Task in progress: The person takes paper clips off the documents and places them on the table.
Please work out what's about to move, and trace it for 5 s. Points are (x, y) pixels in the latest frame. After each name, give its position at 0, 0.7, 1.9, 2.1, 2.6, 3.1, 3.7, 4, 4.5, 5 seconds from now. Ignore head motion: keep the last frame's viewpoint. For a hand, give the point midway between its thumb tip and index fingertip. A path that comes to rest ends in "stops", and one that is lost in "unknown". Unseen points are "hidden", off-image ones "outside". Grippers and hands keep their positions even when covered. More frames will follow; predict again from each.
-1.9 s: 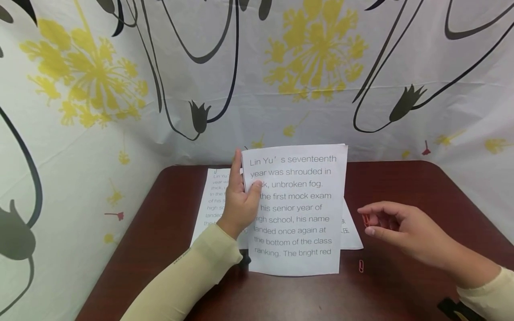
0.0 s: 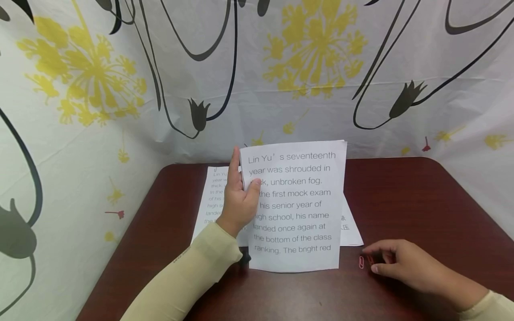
English text document: (294, 206) (294, 206) (297, 204) (298, 202) (297, 198) (299, 194) (317, 180) (330, 173) (341, 171) (349, 177)
left hand: (253, 164) (253, 164) (253, 162) (252, 161) (250, 156) (252, 152) (274, 171) (289, 183) (303, 188) (315, 188)
right hand: (371, 261) (372, 263) (347, 206) (345, 207) (344, 211) (348, 212) (365, 196) (373, 189) (386, 185) (395, 193)

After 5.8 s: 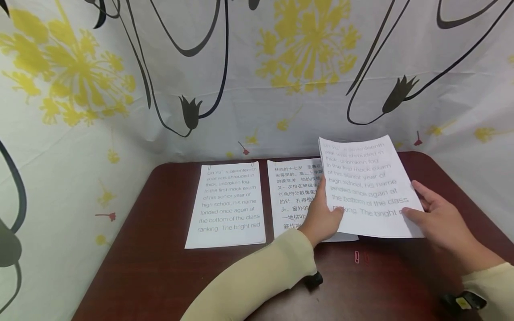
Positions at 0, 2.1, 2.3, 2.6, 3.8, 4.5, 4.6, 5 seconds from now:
English text document: (367, 185) hidden (388, 193) stops
Chinese text document: (301, 198) (301, 198) (301, 198) (301, 198) (301, 198) (311, 200) (312, 200) (313, 204)
left hand: (338, 190) (344, 187) (332, 177) (319, 170) (276, 189) stops

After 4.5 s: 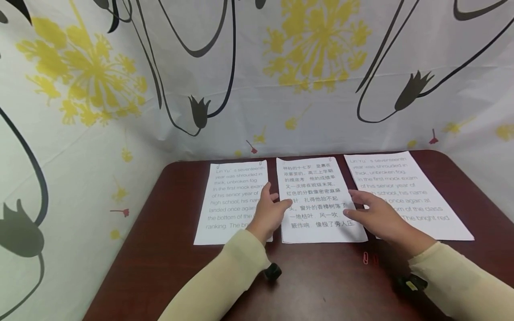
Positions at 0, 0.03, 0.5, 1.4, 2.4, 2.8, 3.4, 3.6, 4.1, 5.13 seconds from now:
Chinese text document: (318, 199) (318, 199) (320, 204) (322, 199) (315, 197) (313, 194) (312, 195) (311, 193) (311, 194) (308, 198)
pink paper clip: (329, 160) (329, 160) (337, 164) (333, 147) (333, 131) (335, 128) (343, 128) (343, 127) (349, 127) (349, 132)
left hand: (283, 190) (283, 190) (280, 189) (284, 190) (272, 165) (269, 160) (269, 160) (268, 161) stops
right hand: (351, 200) (351, 200) (354, 198) (360, 192) (361, 194) (359, 195) (360, 186) (362, 179) (365, 161) (355, 130)

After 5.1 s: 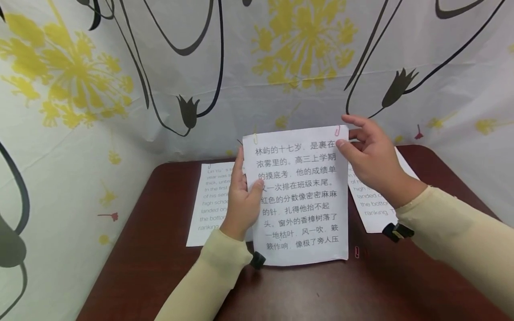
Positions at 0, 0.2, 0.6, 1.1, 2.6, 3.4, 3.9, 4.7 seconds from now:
pink paper clip: (337, 130) (338, 130) (338, 134) (338, 133) (353, 120) (373, 139) (375, 177) (374, 211)
right hand: (343, 128) (341, 127) (338, 133) (338, 132) (354, 117) (374, 143) (378, 179) (375, 214)

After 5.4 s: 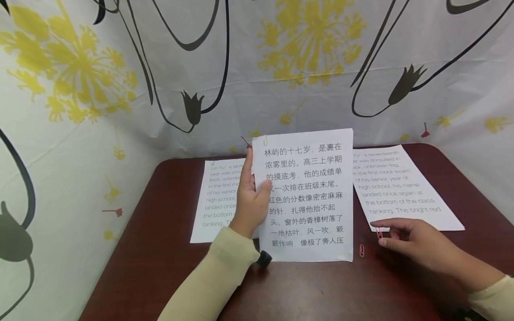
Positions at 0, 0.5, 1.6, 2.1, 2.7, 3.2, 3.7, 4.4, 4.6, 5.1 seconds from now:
pink paper clip: (380, 234) (380, 241) (380, 250) stops
right hand: (381, 233) (381, 242) (376, 220) (353, 184) (315, 158) (286, 146) (274, 140) stops

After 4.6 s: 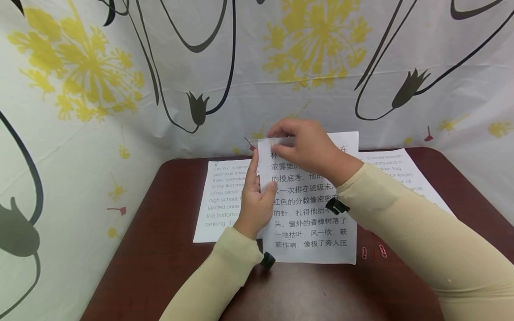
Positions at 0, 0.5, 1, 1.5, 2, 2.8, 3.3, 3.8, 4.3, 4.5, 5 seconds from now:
yellow paper clip: (271, 143) (272, 141) (273, 134) (283, 124) (298, 124) (337, 134) (365, 149) (379, 165) (389, 188) (389, 199) (392, 224)
right hand: (275, 143) (275, 141) (275, 132) (283, 122) (299, 121) (339, 128) (363, 148) (376, 166) (388, 191) (389, 200) (392, 225)

